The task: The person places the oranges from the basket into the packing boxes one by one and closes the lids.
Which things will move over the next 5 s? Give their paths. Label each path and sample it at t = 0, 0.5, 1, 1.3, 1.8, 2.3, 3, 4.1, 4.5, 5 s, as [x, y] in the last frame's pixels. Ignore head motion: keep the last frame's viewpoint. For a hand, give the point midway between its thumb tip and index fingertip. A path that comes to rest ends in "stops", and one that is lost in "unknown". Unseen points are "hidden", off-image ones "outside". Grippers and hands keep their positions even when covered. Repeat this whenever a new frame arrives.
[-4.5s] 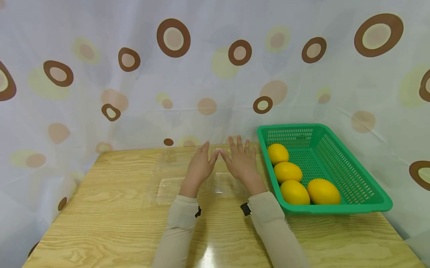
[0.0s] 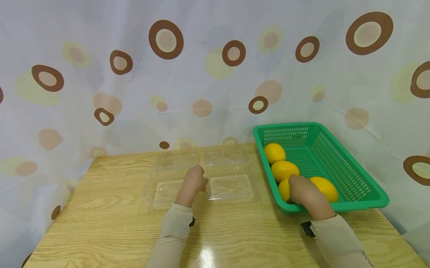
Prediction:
yellow-orange citrus fruit: hidden hidden hidden [290, 188] [290, 181] [289, 167] [243, 175] [224, 181] [221, 181] [220, 181]

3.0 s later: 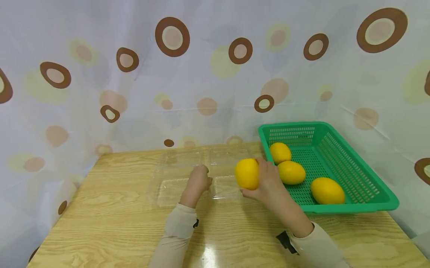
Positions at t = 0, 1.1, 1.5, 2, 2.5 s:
yellow-orange citrus fruit: [248, 174] [228, 180] [225, 180] [224, 180] [232, 179]
right hand: [253, 173] [232, 179] [229, 180] [230, 179] [237, 181]

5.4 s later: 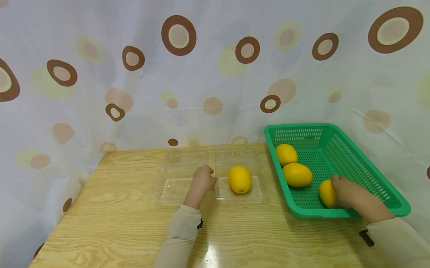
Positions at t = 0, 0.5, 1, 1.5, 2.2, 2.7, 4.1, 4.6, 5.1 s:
yellow-orange citrus fruit: hidden [330, 192] [329, 191] [327, 182] [310, 166] [278, 166] [225, 172] [227, 173] [227, 177]

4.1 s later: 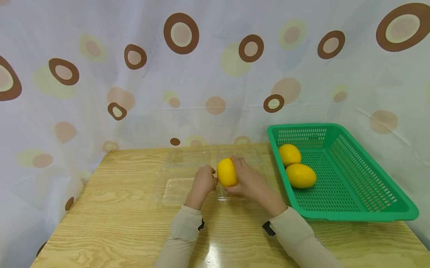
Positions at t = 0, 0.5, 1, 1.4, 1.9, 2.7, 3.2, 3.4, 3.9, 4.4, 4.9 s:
yellow-orange citrus fruit: [228, 173] [229, 174] [229, 177] [229, 179] [228, 181] stops
left hand: [221, 174] [222, 174] [222, 174] [222, 174] [221, 174] [222, 174] [226, 163] [227, 163] [227, 162] [226, 160] [223, 155]
right hand: [232, 171] [234, 172] [234, 176] [233, 177] [232, 180] [235, 167] [257, 161] [259, 160] [260, 158] [262, 158] [264, 158]

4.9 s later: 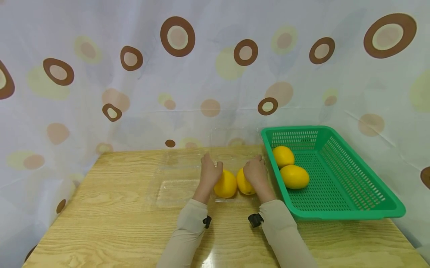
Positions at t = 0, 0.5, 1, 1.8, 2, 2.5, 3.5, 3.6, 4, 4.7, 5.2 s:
clear plastic clamshell box: [235, 173] [235, 173] [236, 174] [236, 181] stops
left hand: [218, 156] [217, 147] [218, 143] [222, 165] [222, 169] [222, 177] [220, 188] [220, 188] [218, 188] stops
right hand: [258, 159] [262, 157] [266, 144] [255, 167] [256, 172] [258, 178] [262, 183] [263, 184] [266, 186] stops

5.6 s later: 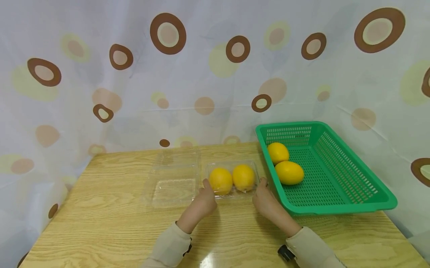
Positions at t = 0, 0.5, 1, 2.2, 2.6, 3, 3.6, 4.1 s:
clear plastic clamshell box: [232, 180] [232, 180] [232, 178] [238, 174] stops
left hand: [213, 189] [213, 190] [213, 187] [220, 183] [219, 182] [215, 186] [178, 171] [151, 187]
right hand: [263, 185] [263, 186] [262, 185] [258, 182] [255, 185] [242, 181] [209, 184] [204, 188]

